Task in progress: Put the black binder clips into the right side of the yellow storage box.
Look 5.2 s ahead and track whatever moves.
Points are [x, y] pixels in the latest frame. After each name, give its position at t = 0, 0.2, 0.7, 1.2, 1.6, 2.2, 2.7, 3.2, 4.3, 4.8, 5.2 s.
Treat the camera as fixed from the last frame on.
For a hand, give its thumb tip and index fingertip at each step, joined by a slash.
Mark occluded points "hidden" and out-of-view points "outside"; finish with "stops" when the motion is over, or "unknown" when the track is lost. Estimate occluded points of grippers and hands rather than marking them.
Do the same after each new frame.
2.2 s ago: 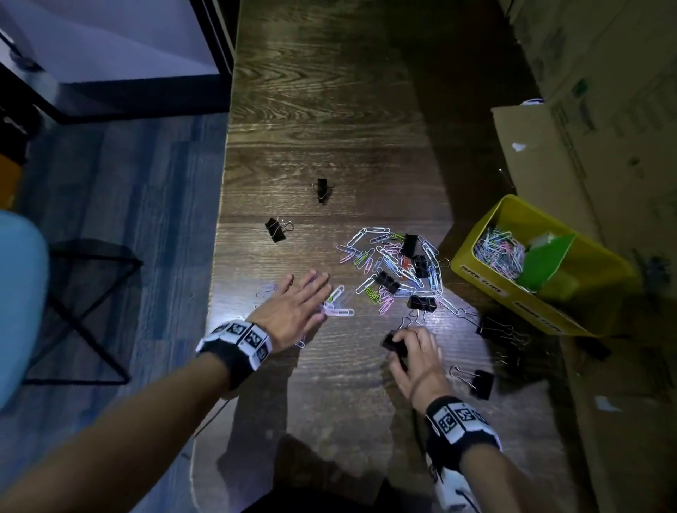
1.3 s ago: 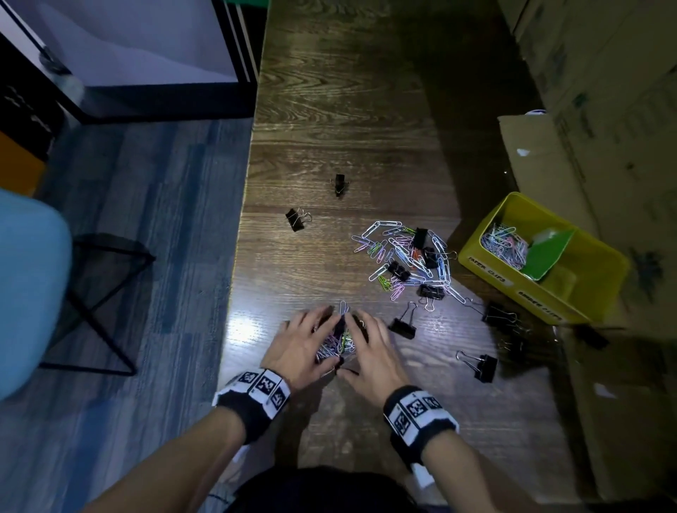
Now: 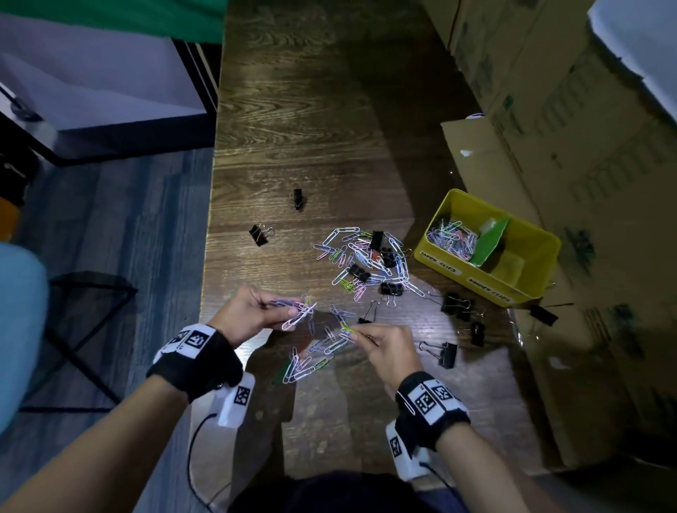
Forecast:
bunch of colored paper clips: [315, 330] [335, 282] [473, 232] [451, 240] hidden hidden hidden hidden hidden hidden hidden
small bunch of colored paper clips: [305, 365] [305, 365] [305, 365] [305, 365] [316, 358] [316, 354] [319, 356] [316, 367] [426, 256] [471, 224] [467, 228]
left hand: [298, 316]/[305, 305] [333, 280]/[331, 268] [464, 223]/[465, 218] [393, 220]/[398, 220] [335, 330]/[338, 302] [294, 379]/[306, 336] [313, 360]/[320, 339] [310, 365]/[314, 358] [407, 255]/[405, 247] [466, 239]/[463, 232] [380, 242]/[379, 245]
right hand: [351, 334]/[350, 326] [376, 329]/[375, 318] [507, 234]/[513, 217] [467, 232]/[459, 228] [439, 248]/[428, 236] [337, 375]/[326, 336] [328, 376]/[331, 357] [340, 376]/[339, 373] [427, 271]/[435, 253] [469, 218]/[472, 218] [423, 248]/[418, 240]

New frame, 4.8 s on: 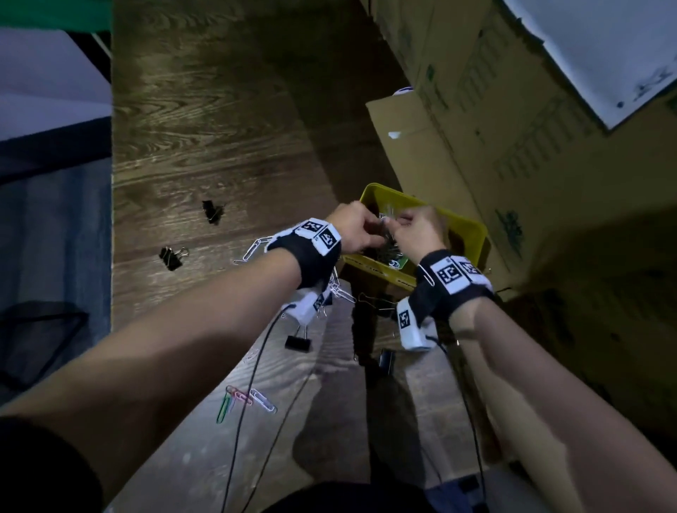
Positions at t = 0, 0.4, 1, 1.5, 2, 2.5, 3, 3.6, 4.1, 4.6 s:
small bunch of colored paper clips: [386, 224] [374, 234] hidden hidden hidden hidden hidden hidden hidden hidden
few colored paper clips: [243, 400] [243, 400] [239, 400] [236, 401] [273, 389] [277, 387] hidden hidden [212, 406] [233, 321]
left hand: [385, 240]/[384, 232] [289, 257]/[290, 260] [241, 388]/[244, 381] [222, 385]/[221, 378] [218, 385]/[221, 378] [196, 393]/[186, 390] [195, 389]/[189, 421] [213, 424]/[211, 423] [205, 418]/[202, 421] [235, 311]/[234, 330]
right hand: [388, 215]/[394, 214] [329, 262]/[325, 253] [253, 396]/[253, 387] [258, 407]/[257, 407] [269, 390]/[267, 388] [281, 384]/[263, 389] [242, 370]/[254, 387] [233, 397]/[240, 396] [242, 397]/[232, 394] [297, 325]/[300, 318]

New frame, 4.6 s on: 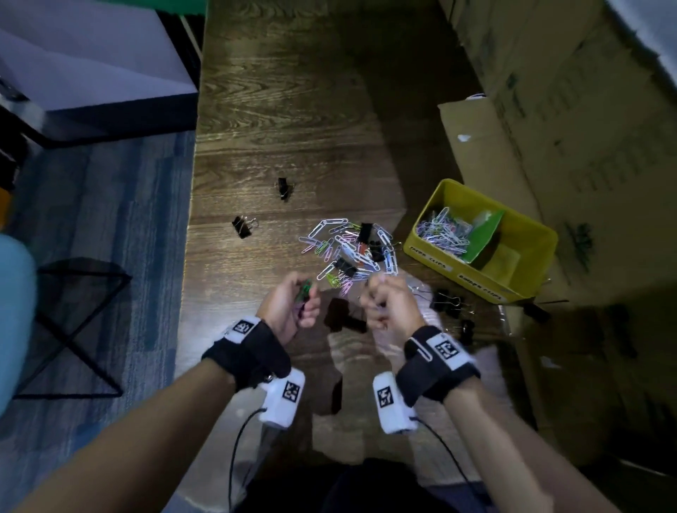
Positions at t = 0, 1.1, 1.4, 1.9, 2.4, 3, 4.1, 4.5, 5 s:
black binder clip: [377, 285] [377, 285] [377, 285] [394, 288] hidden hidden hidden [433, 309] hidden
bunch of black binder clips: [363, 251] [363, 251] [363, 251] [344, 240] [375, 248] [372, 238] [290, 222] [282, 226] [282, 226]
few colored paper clips: [305, 290] [436, 228] hidden hidden hidden hidden hidden hidden hidden
pile of colored paper clips: [347, 251] [347, 251] [347, 251] [347, 251] [347, 251] [347, 251] [347, 251] [359, 258] [368, 269]
left hand: [308, 281]/[309, 297] [372, 216]/[385, 213] [350, 281]/[351, 261] [332, 244]/[335, 235] [383, 263]/[381, 242] [369, 245]/[376, 229] [288, 236]/[298, 218] [350, 244]/[350, 219] [390, 242]/[393, 215]
right hand: [368, 300]/[374, 293] [446, 226]/[438, 208] [392, 273]/[386, 262] [406, 296]/[398, 289] [415, 325]/[415, 299] [420, 327]/[419, 301] [396, 327]/[393, 298] [391, 352]/[388, 338] [377, 301]/[385, 263]

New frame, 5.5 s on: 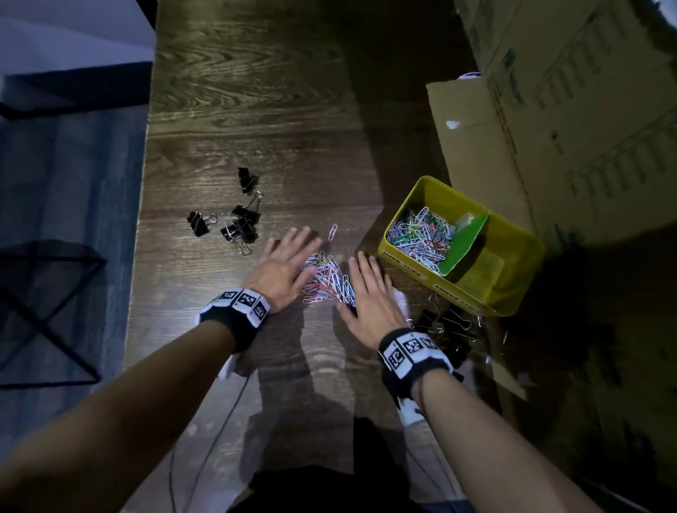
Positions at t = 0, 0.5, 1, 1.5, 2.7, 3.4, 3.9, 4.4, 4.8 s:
pile of colored paper clips: [328, 280] [322, 290] [321, 324] [326, 326] [381, 254] [418, 233] [424, 238] hidden hidden
small bunch of colored paper clips: hidden hidden hidden hidden [332, 331] [332, 331] [322, 334] [296, 339] [292, 340]
left hand: [317, 269]/[321, 241] [323, 310]/[316, 277] [326, 297]/[339, 272] [319, 315]/[331, 292] [368, 236]/[371, 224] [351, 221]/[372, 220] [302, 340]/[314, 313] [290, 342]/[299, 318] [288, 337]/[290, 335]
right hand: [342, 300]/[354, 257] [319, 332]/[338, 286] [321, 353]/[334, 300] [314, 342]/[351, 296] [398, 290]/[410, 264] [433, 228]/[434, 204] [353, 318]/[342, 291] [321, 340]/[309, 324] [324, 346]/[308, 328]

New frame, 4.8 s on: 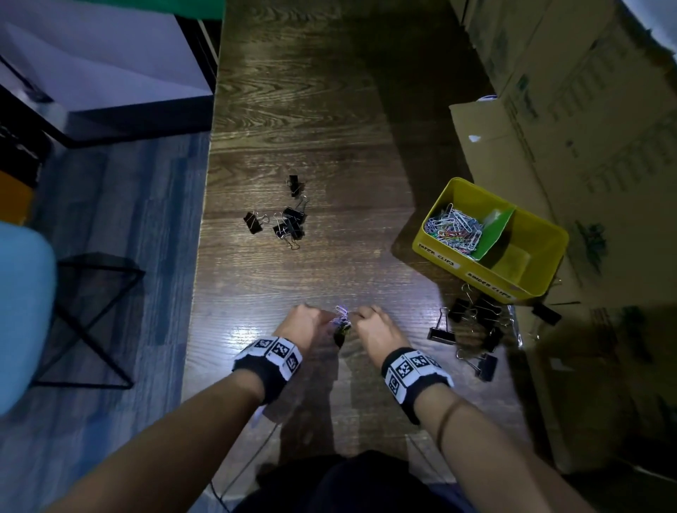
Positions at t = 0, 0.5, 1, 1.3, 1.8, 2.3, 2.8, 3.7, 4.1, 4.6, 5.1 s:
small bunch of colored paper clips: [342, 317] [339, 311] [443, 217] [508, 185] [450, 219] [453, 229] hidden hidden hidden hidden hidden
few pink and green paper clips: hidden [339, 328] [339, 328] [339, 328] [339, 328] [345, 325] [343, 326] [339, 336] [339, 337] [355, 340] [351, 330]
left hand: [334, 320]/[335, 320] [319, 308]/[321, 302] [427, 215]/[431, 210] [468, 221]/[471, 217] [369, 246]/[385, 245] [339, 344]/[336, 322] [334, 339]/[340, 318] [305, 325]/[313, 320] [311, 298]/[311, 317] [339, 324]/[328, 330] [335, 325]/[328, 329]
right hand: [368, 328]/[351, 314] [372, 309]/[369, 308] [451, 247]/[457, 233] [505, 199]/[506, 188] [456, 224]/[452, 212] [356, 336]/[363, 309] [367, 335]/[357, 333] [365, 332]/[365, 338] [352, 347]/[352, 350] [364, 341]/[353, 335] [350, 332]/[356, 335]

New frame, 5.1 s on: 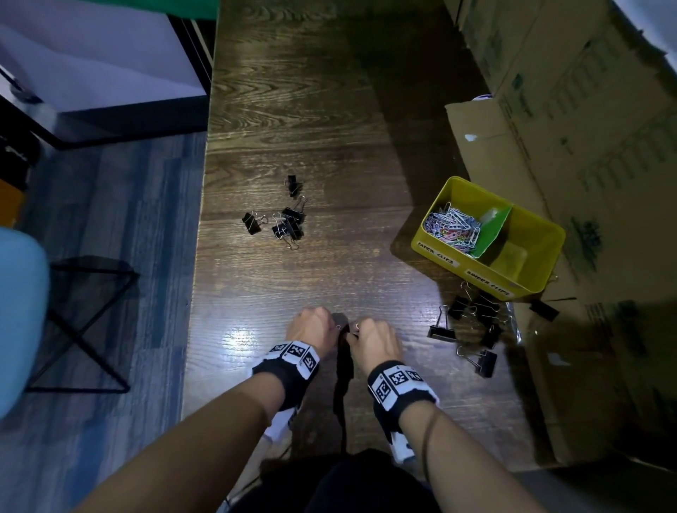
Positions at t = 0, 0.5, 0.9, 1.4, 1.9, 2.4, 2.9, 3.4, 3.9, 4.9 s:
bunch of black binder clips: [289, 224] [289, 224] [289, 224] [289, 224] [289, 224] [289, 224] [289, 224] [289, 224] [303, 207] [358, 322]
pile of black binder clips: [481, 313] [481, 313] [481, 313] [481, 313] [481, 313] [481, 314] [433, 325] [372, 303] [353, 302] [385, 339]
few pink and green paper clips: [351, 329] [346, 338] [392, 295] [455, 236] [450, 232] [445, 229] hidden hidden hidden hidden
left hand: [336, 324]/[329, 328] [332, 330]/[328, 337] [314, 321]/[313, 322] [398, 240]/[409, 236] [481, 196]/[489, 198] [508, 387]/[525, 343] [423, 352]/[430, 321] [314, 258]/[308, 223] [315, 225]/[312, 180] [379, 332]/[377, 301]
right hand: [351, 331]/[357, 334] [345, 343]/[343, 335] [355, 326]/[360, 336] [454, 232]/[439, 227] [486, 205]/[478, 190] [522, 304]/[522, 294] [436, 333]/[453, 305] [372, 281]/[392, 250] [348, 281]/[367, 254] [377, 319]/[387, 291]

